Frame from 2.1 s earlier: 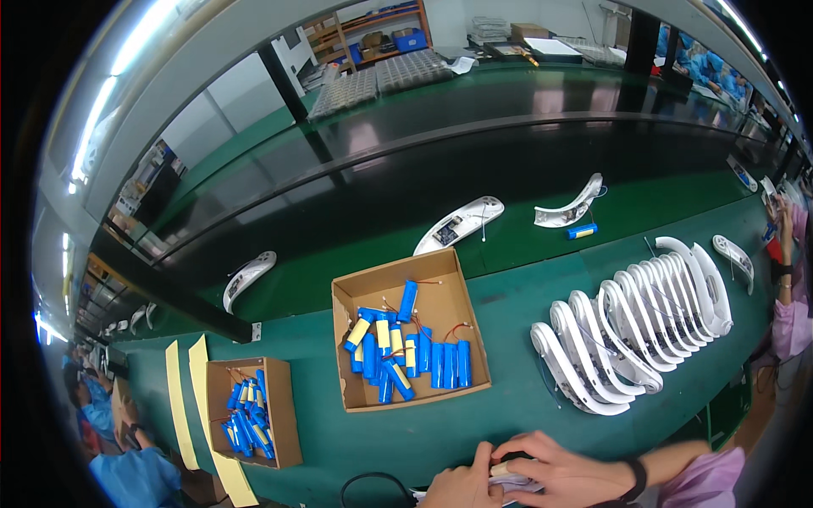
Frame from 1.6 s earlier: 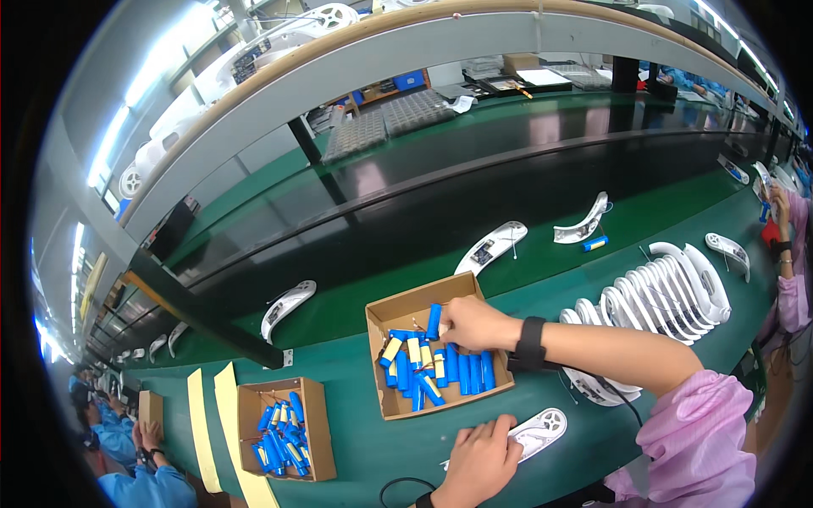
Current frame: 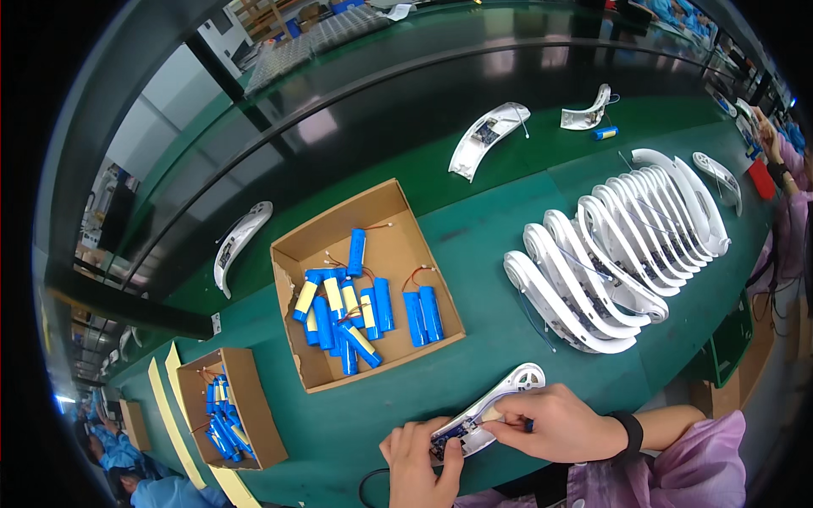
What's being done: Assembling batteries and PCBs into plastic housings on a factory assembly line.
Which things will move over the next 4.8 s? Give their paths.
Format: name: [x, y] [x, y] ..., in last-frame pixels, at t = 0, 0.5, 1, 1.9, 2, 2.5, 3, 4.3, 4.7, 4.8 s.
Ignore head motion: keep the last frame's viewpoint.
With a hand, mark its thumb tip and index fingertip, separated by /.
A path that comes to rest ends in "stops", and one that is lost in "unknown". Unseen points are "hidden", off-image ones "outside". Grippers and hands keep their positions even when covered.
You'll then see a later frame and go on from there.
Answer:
white curved housing with PCB: [483, 417] [480, 416] [493, 398] [486, 409] [490, 406] [457, 415] [475, 161] [620, 97] stops
white curved housing with PCB: [485, 136] [485, 136] [485, 136] [537, 123] [567, 109] [635, 71] [612, 96] hidden hidden hidden
white curved housing with PCB: [239, 244] [239, 244] [239, 244] [239, 244] [239, 244] [239, 244] [239, 244] [405, 99] hidden hidden
blue cylindrical battery with wires: [528, 425] [569, 449] hidden hidden hidden hidden [532, 235] hidden hidden hidden
left hand: [456, 442]/[450, 421] [466, 440]/[451, 428] [477, 419]/[459, 406] [476, 418]/[454, 403] [487, 421]/[464, 414] [491, 428]/[474, 417] [497, 148]/[451, 164] [401, 142]/[390, 95] unknown
right hand: [493, 428]/[504, 423] [487, 423]/[502, 428] [494, 431]/[490, 424] [528, 107]/[532, 110] [471, 96]/[474, 96] [346, 110]/[356, 92] [608, 89]/[602, 75] unknown

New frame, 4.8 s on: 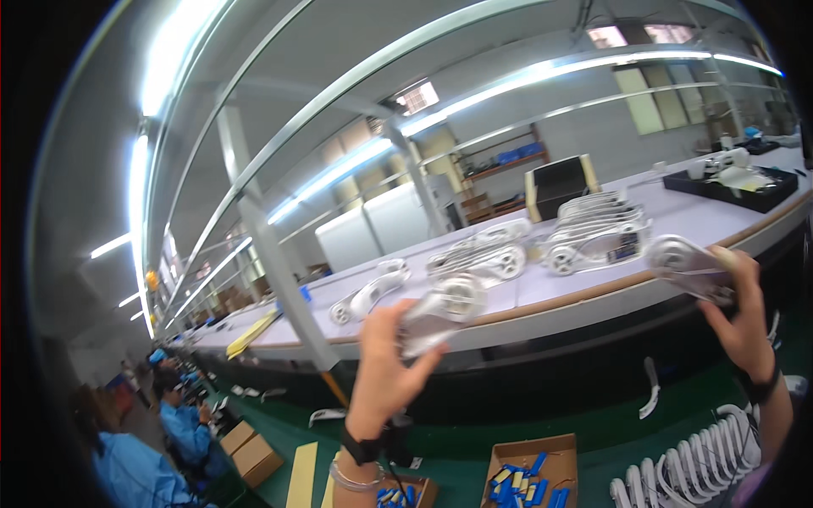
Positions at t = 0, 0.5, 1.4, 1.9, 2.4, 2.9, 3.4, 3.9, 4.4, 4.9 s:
white curved housing with PCB: [692, 271] [599, 256] [606, 249] [606, 249] [606, 249] hidden hidden hidden hidden hidden
white curved housing with PCB: [436, 317] [484, 268] [480, 273] [480, 273] hidden hidden hidden hidden hidden hidden
white curved housing with PCB: hidden hidden [411, 415] [442, 453] outside outside outside outside outside outside
left hand: [443, 347]/[419, 303] [475, 284]/[474, 248] [438, 416]/[435, 403] [456, 386]/[450, 374] outside/[500, 503] outside outside outside outside outside
right hand: [719, 314]/[726, 260] [609, 264]/[592, 239] outside outside unknown

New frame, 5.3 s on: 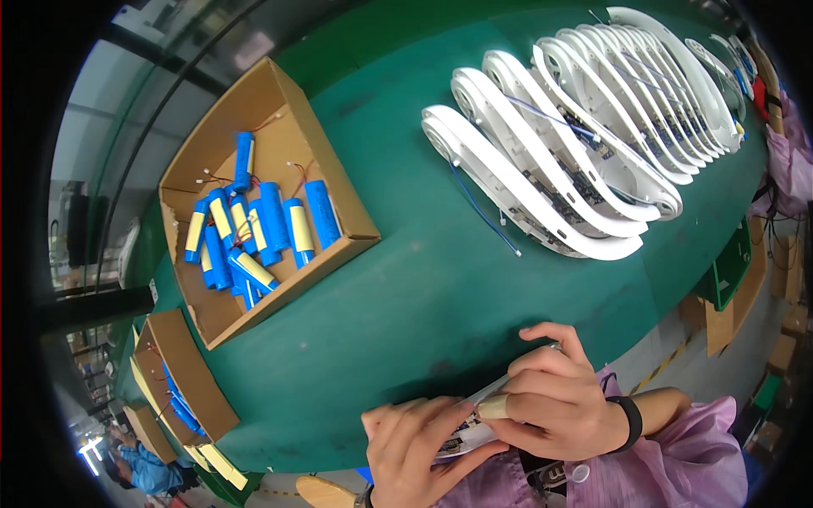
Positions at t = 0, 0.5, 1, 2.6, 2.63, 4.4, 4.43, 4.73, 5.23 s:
white curved housing with PCB: [476, 422] [488, 422] [505, 407] [413, 418] [414, 417] [426, 382] [430, 379] [471, 329] [495, 331]
left hand: [500, 445]/[458, 397] [498, 427]/[498, 406] [494, 424]/[509, 388] [437, 449]/[422, 447] [437, 448]/[422, 446] [438, 428]/[418, 397] [439, 427]/[421, 396] [412, 422]/[395, 387] [428, 403]/[407, 370]
right hand: [492, 421]/[494, 411] [523, 404]/[513, 390] [542, 390]/[526, 365] [470, 467]/[456, 454] [471, 465]/[458, 454] [435, 387]/[435, 382] [434, 385]/[435, 380] [401, 404]/[415, 379] [413, 396]/[418, 374]

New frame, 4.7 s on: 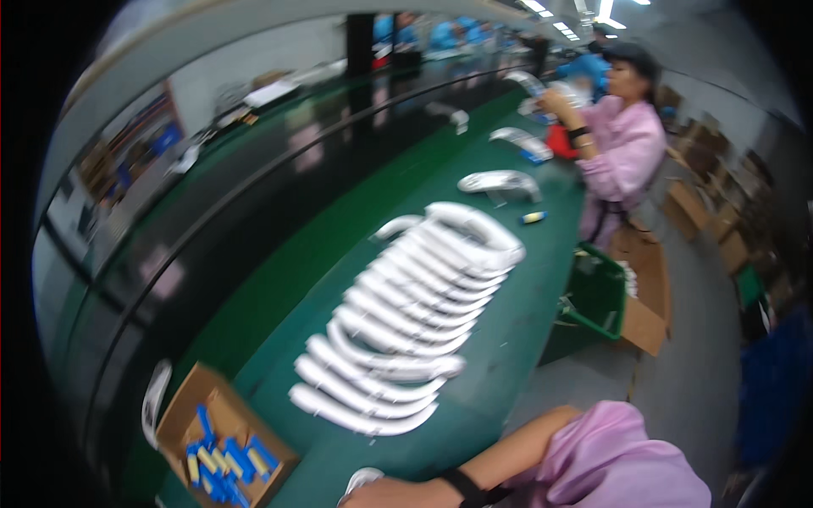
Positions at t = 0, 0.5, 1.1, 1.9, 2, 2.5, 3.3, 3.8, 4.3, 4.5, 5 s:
white curved housing with PCB: [363, 483] [370, 480] [379, 476] [224, 267] [223, 276] stops
white curved housing with PCB: [155, 400] [155, 400] [155, 400] [199, 341] [190, 341] outside outside outside outside outside outside
left hand: outside outside outside [203, 376]/[173, 342] [192, 376]/[163, 338] outside outside outside outside outside outside
right hand: outside outside outside [249, 285]/[242, 259] [240, 316]/[234, 291] outside outside outside outside outside outside

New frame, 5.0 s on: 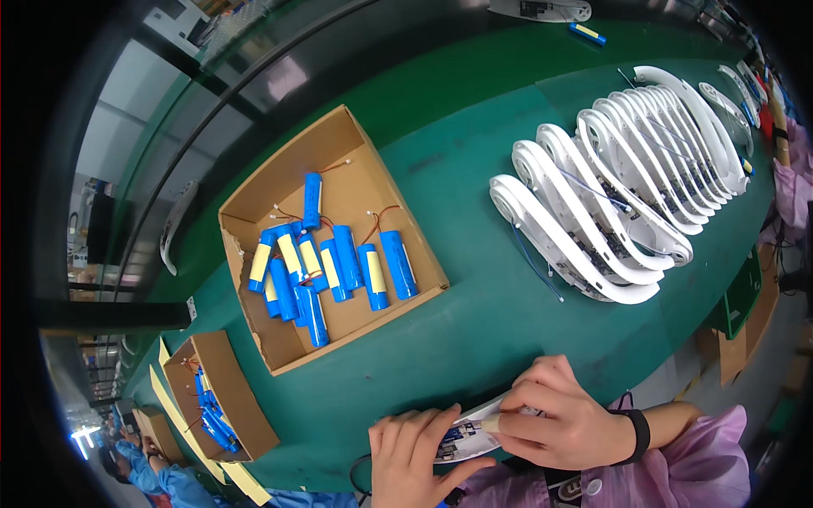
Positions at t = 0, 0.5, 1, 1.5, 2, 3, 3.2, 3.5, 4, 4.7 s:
white curved housing with PCB: [475, 431] [471, 440] [464, 445] [463, 447] [477, 449] [509, 410] [513, 394] [508, 395] [494, 400] [500, 394]
blue cylindrical battery with wires: [373, 277] [373, 277] [373, 277] [373, 277] [373, 277] [373, 277] [373, 277] [373, 277] [444, 315] [559, 417]
left hand: [486, 459]/[455, 409] [480, 462]/[455, 417] [464, 461]/[441, 421] [463, 462]/[449, 424] [484, 471]/[466, 427] [507, 431]/[506, 396] [504, 430]/[502, 398] [501, 429]/[497, 394] [486, 421]/[452, 377] [480, 441]/[469, 431]
right hand: [503, 440]/[505, 434] [487, 447]/[493, 433] [498, 443]/[492, 430] [507, 437]/[497, 424] [511, 447]/[492, 416] [534, 402]/[521, 365] [452, 320]/[433, 273] [385, 211]/[389, 202] [485, 315]/[463, 290] [515, 445]/[511, 427]

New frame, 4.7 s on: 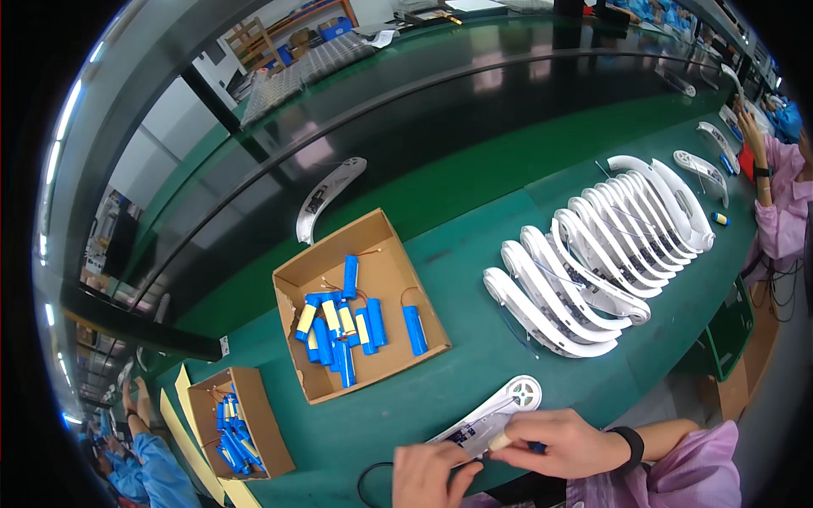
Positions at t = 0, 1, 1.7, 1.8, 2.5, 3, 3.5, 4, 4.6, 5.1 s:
white curved housing with PCB: [485, 423] [485, 428] [478, 431] [478, 433] [487, 435] [488, 433] [488, 429] [488, 439] [466, 455] [444, 445]
blue cylindrical battery with wires: [536, 447] hidden hidden hidden hidden hidden hidden [518, 458] hidden hidden
left hand: [470, 463]/[461, 453] [468, 458]/[461, 428] [450, 452]/[434, 418] [456, 461]/[439, 423] [473, 460]/[466, 422] [480, 453]/[465, 440] [471, 442]/[460, 435] [475, 446]/[465, 434] [473, 451]/[457, 443] [461, 448]/[449, 426]
right hand: [498, 464]/[494, 449] [506, 445]/[504, 436] [489, 442]/[494, 430] [490, 442]/[495, 430] [498, 448]/[496, 438] [499, 461]/[489, 450] [502, 455]/[478, 440] [517, 460]/[497, 425] [510, 455]/[491, 435] [498, 460]/[461, 431]

